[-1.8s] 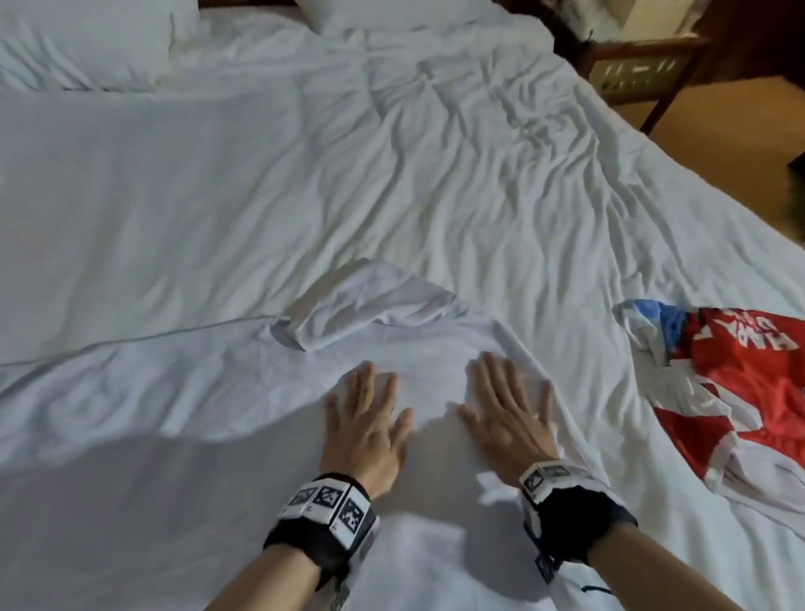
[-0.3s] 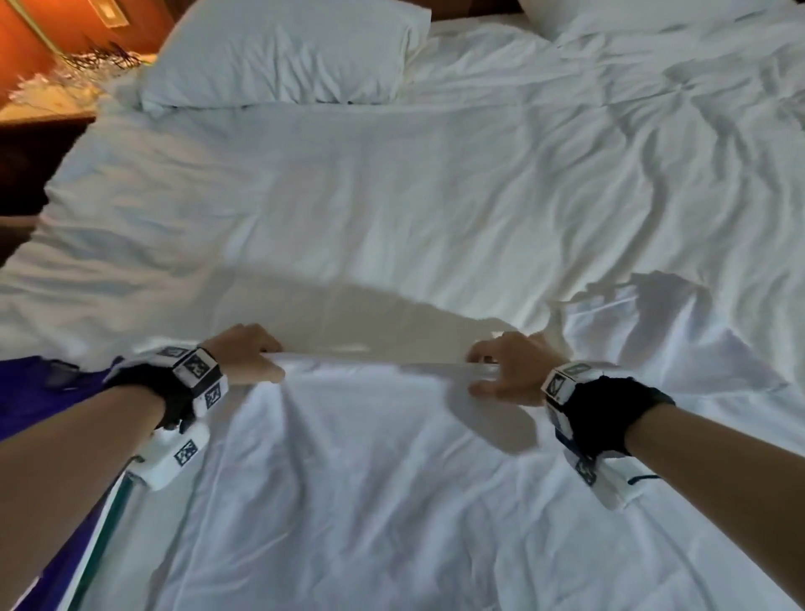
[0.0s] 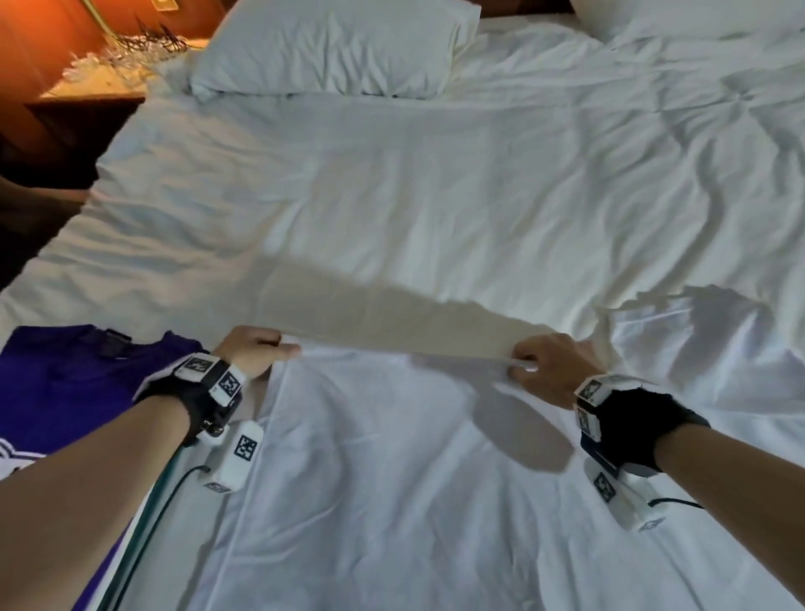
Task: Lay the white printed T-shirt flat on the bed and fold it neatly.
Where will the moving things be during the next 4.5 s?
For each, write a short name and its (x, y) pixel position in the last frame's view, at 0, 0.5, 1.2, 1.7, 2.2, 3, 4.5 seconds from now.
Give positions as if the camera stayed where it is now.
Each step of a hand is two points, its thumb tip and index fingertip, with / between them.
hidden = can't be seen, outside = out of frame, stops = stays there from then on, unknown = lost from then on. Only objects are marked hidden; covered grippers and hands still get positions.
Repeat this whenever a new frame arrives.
white printed T-shirt: (528, 529) (568, 513) outside outside outside outside outside
left hand: (298, 352)/(284, 358) (469, 460)/(468, 407) (281, 521)/(276, 462) outside outside outside outside
right hand: (504, 371)/(521, 380) (470, 514)/(486, 460) outside outside outside outside outside

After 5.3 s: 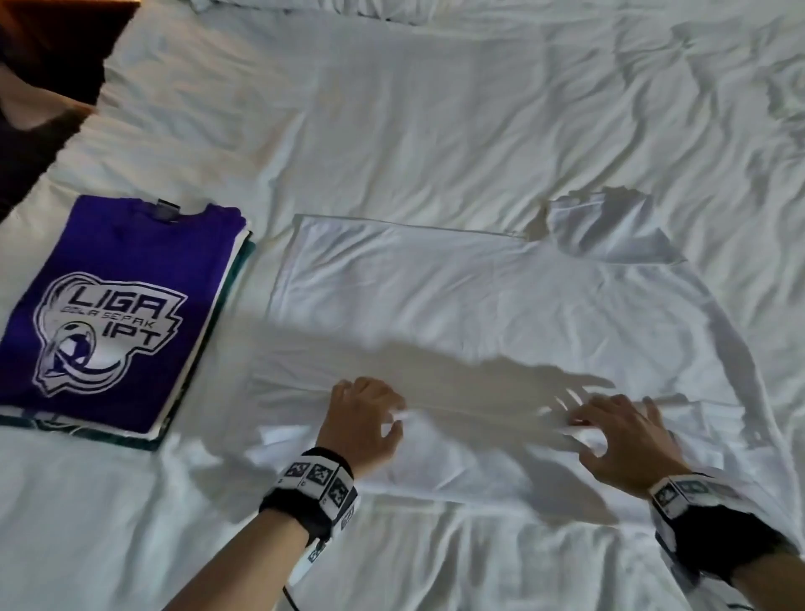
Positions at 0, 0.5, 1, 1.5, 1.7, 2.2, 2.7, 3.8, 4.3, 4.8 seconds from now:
white printed T-shirt: (509, 372) (472, 362) (501, 358) (487, 355) (477, 355) (473, 353) (485, 361) (485, 362) (504, 362) (491, 342)
left hand: (394, 423)/(400, 415) (526, 440)/(528, 416) (610, 459)/(601, 403) (589, 379)/(572, 410) (589, 371)/(572, 390) (575, 365)/(577, 360) (588, 471)/(608, 450) (448, 406)/(447, 405) (284, 388)/(279, 387) (332, 408)/(310, 372)
right hand: (585, 464)/(573, 435) (666, 433)/(647, 407) (625, 499)/(617, 442) (716, 460)/(735, 416) (689, 391)/(679, 340) (661, 331)/(669, 341) (738, 511)/(713, 476) (586, 410)/(582, 408) (487, 410)/(488, 406) (424, 449)/(437, 404)

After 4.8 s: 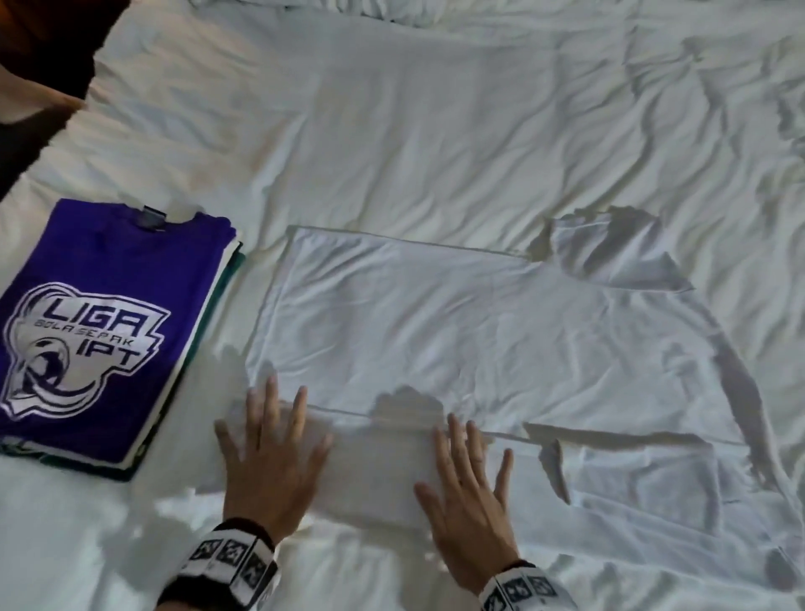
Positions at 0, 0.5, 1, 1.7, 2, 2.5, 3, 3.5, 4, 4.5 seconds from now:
white printed T-shirt: (503, 391) (503, 391) (503, 391) (483, 392) (513, 399) (537, 401) (519, 396) (502, 409) (475, 408) (468, 415)
left hand: (324, 438)/(302, 396) (533, 356)/(518, 323) (469, 285)/(485, 258) (480, 357)/(477, 354) (628, 436)/(628, 379) (626, 447)/(609, 430) (574, 356)/(560, 348) (344, 281)/(347, 274) (257, 383)/(295, 328) (266, 386)/(277, 332)
right hand: (419, 486)/(435, 434) (661, 370)/(689, 342) (601, 250)/(588, 207) (694, 440)/(678, 414) (679, 446)/(646, 428) (737, 467)/(722, 455) (691, 408)/(710, 380) (484, 369)/(479, 353) (502, 381)/(462, 340) (501, 431)/(460, 364)

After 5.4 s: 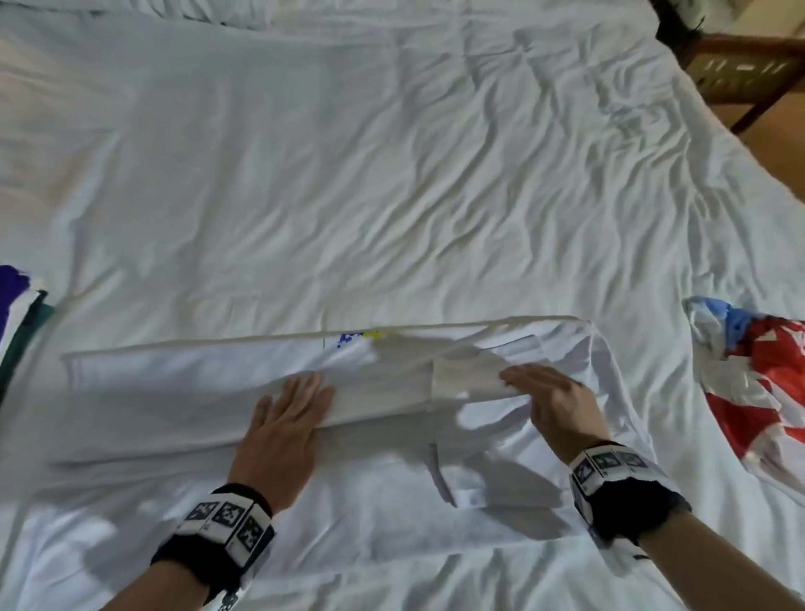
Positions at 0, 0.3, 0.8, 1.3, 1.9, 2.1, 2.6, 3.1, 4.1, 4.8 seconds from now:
white printed T-shirt: (346, 447) (348, 443) (348, 443) (345, 449) (309, 462) (315, 458) (324, 453) (329, 450) (329, 450) (309, 453)
left hand: (310, 435)/(329, 396) (441, 421)/(437, 365) (427, 437)/(423, 369) (173, 442)/(183, 427) (74, 491)/(89, 483) (72, 487)/(89, 477) (368, 470)/(377, 451) (433, 470)/(435, 424) (93, 526)/(97, 482) (130, 350)/(149, 330)
right hand: (541, 395)/(502, 380) (480, 404)/(482, 346) (469, 431)/(491, 374) (383, 434)/(372, 421) (378, 451)/(375, 448) (385, 452)/(373, 445) (491, 460)/(473, 436) (471, 470)/(465, 423) outside/(168, 548) (137, 550)/(128, 543)

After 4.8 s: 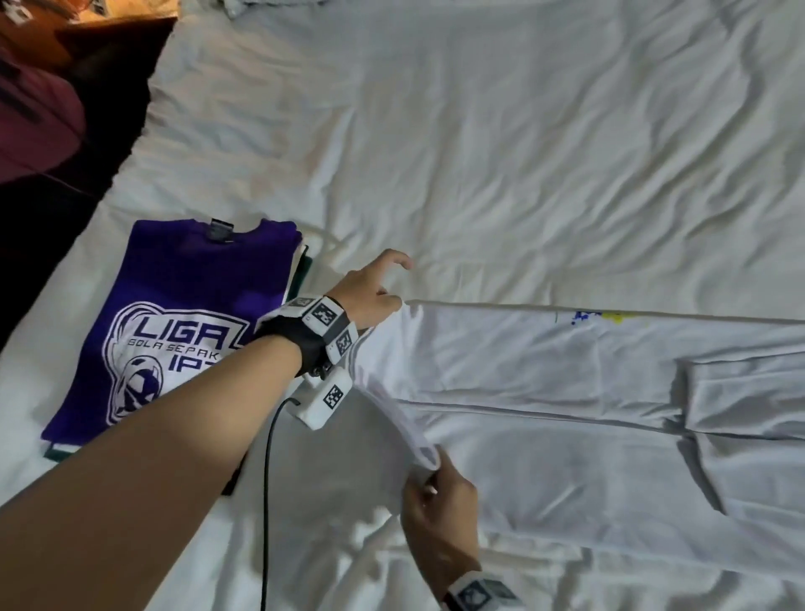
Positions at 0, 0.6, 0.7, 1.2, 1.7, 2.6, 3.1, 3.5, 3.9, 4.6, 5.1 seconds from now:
white printed T-shirt: (604, 428) (752, 449) (786, 446) outside outside (683, 449) (669, 513) (669, 513) (648, 485) (646, 231) (565, 352)
left hand: (393, 302)/(405, 286) (554, 307)/(526, 285) (619, 297)/(600, 282) outside/(799, 325) outside (500, 425)/(484, 433) (617, 557)/(598, 484) (521, 443)/(495, 413) (563, 342)/(558, 349) (525, 296)/(519, 266) (489, 452)/(480, 425)
right hand: (413, 478)/(405, 470) (573, 492)/(548, 472) (662, 492)/(633, 486) outside outside (683, 599)/(679, 602) (681, 594)/(690, 518) (789, 524)/outside (747, 392)/(754, 409) outside (722, 480)/(703, 424)

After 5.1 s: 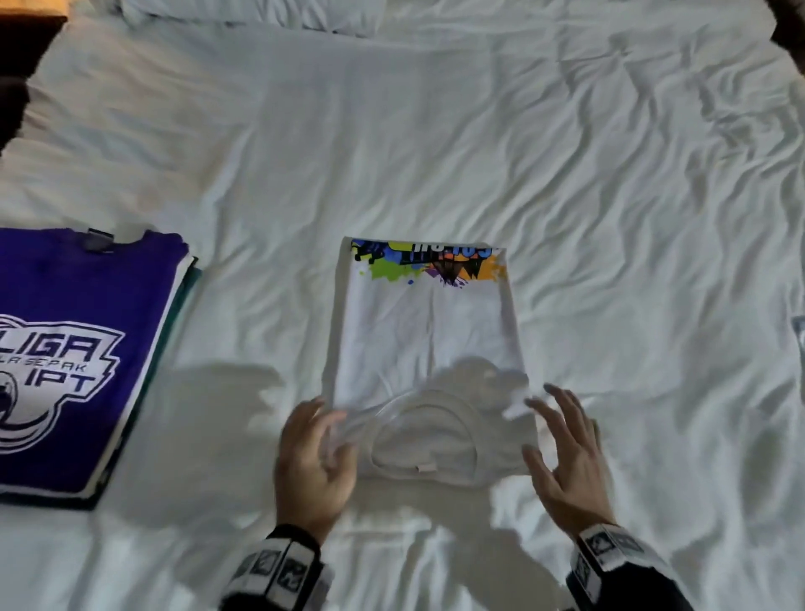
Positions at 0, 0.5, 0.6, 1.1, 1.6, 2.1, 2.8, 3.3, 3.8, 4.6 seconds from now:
white printed T-shirt: (430, 353) (430, 353) (430, 353) (430, 353) (439, 365) (428, 373) (351, 391) (468, 371) (452, 383) (426, 467)
left hand: (346, 440)/(344, 418) (339, 393)/(313, 374) (378, 350)/(352, 318) (352, 325)/(336, 309) (378, 460)/(378, 460) (342, 339)/(335, 356) (459, 366)/(462, 349) (474, 268)/(449, 247) (357, 323)/(354, 331) (328, 532)/(323, 548)
right hand: (526, 446)/(520, 403) (528, 397)/(559, 365) (494, 364)/(514, 323) (512, 340)/(526, 320) (554, 439)/(555, 441) (383, 484)/(388, 490) (372, 540)/(379, 521) (597, 378)/(597, 370) (438, 455)/(440, 468) (539, 562)/(545, 534)

